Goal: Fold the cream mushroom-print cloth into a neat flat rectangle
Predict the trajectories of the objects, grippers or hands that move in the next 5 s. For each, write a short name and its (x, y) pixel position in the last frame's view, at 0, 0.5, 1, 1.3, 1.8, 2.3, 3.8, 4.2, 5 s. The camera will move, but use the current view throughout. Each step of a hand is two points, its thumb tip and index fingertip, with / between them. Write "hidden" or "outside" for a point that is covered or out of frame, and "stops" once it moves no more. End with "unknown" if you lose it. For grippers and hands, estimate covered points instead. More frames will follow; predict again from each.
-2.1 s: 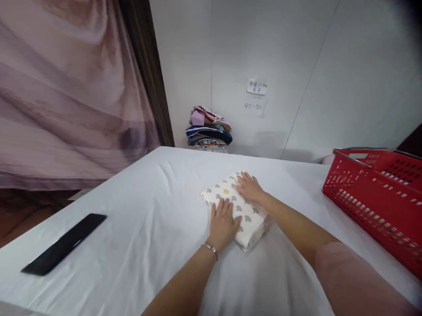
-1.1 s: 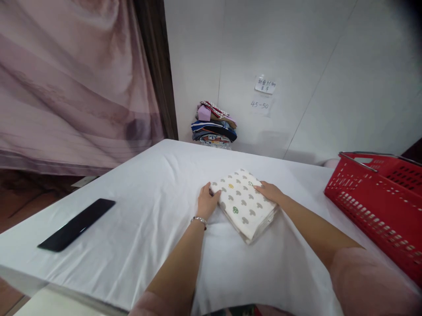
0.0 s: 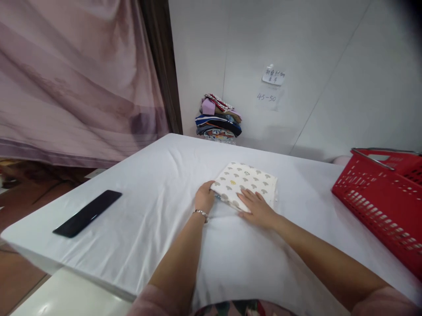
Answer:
left hand: (211, 190)/(216, 182) (206, 195)/(211, 189) (230, 194)/(229, 186) (229, 194)/(228, 186) (228, 194)/(228, 187) (228, 194)/(227, 187) (228, 194)/(228, 187) (228, 194)/(227, 187) (225, 205)/(232, 192)
right hand: (239, 213)/(237, 194) (240, 217)/(235, 196) (243, 219)/(239, 197) (252, 217)/(250, 198) (230, 178)/(234, 169) (239, 177)/(243, 170) (251, 184)/(255, 176) (248, 193)/(249, 186) (266, 223)/(251, 207)

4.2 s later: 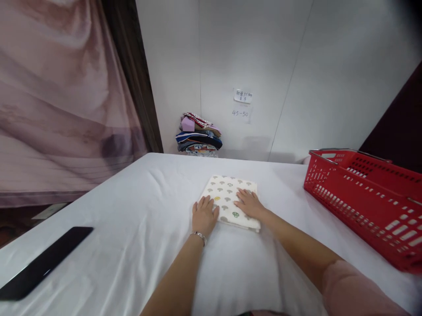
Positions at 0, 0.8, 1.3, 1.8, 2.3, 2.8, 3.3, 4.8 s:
cream mushroom-print cloth: (230, 201) (231, 198) (228, 205) (225, 212) stops
left hand: (216, 207)/(215, 200) (215, 219)/(220, 204) (194, 209)/(201, 198) (206, 235)/(216, 225) (228, 250)/(228, 240) (236, 240)/(235, 237) (234, 231)/(234, 237) (233, 223)/(233, 232)
right hand: (235, 203)/(236, 196) (256, 230)/(239, 216) (222, 249)/(209, 239) (260, 212)/(254, 205) (255, 207)/(255, 210) (258, 214)/(254, 212) (253, 220)/(246, 218) (248, 220)/(243, 219)

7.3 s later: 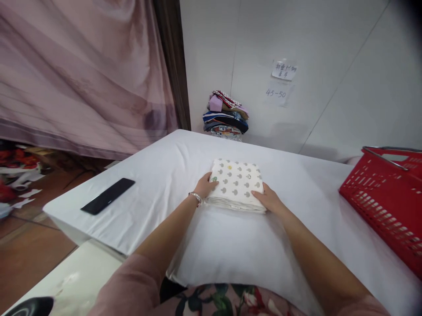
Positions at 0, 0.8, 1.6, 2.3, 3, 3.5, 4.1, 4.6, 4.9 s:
left hand: (218, 182)/(215, 174) (229, 202)/(231, 199) (228, 198)/(230, 201) (229, 201)/(230, 200) stops

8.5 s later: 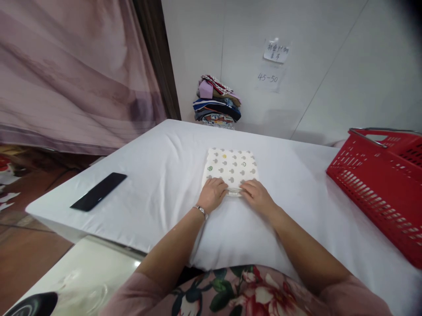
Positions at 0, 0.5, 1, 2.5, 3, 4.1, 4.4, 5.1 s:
cream mushroom-print cloth: (230, 171) (230, 171) (231, 172) (242, 175) (240, 175) (228, 177) (222, 178) (214, 178)
left hand: (228, 190)/(228, 189) (228, 190)/(227, 191) (209, 177)/(205, 176) (224, 193)/(220, 196) (223, 195)/(221, 198) (209, 176)/(203, 167) (192, 166)/(181, 164) unknown
right hand: (243, 191)/(239, 190) (244, 191)/(239, 190) (251, 184)/(254, 173) (232, 198)/(226, 196) (228, 204)/(223, 196) (248, 197)/(251, 181) (253, 187)/(250, 180) (245, 190)/(244, 184)

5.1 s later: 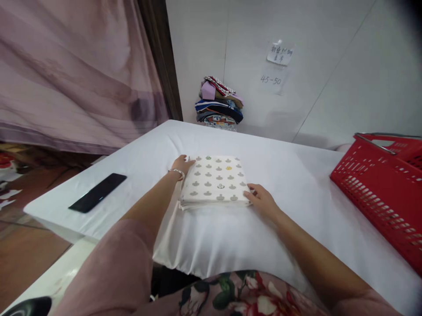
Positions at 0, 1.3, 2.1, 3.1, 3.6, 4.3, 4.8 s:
right hand: (246, 194)/(245, 188) (234, 196)/(230, 194) (231, 198)/(226, 197) (231, 201)/(226, 199) (233, 199)/(228, 202) (231, 200)/(225, 193) (234, 198)/(228, 199)

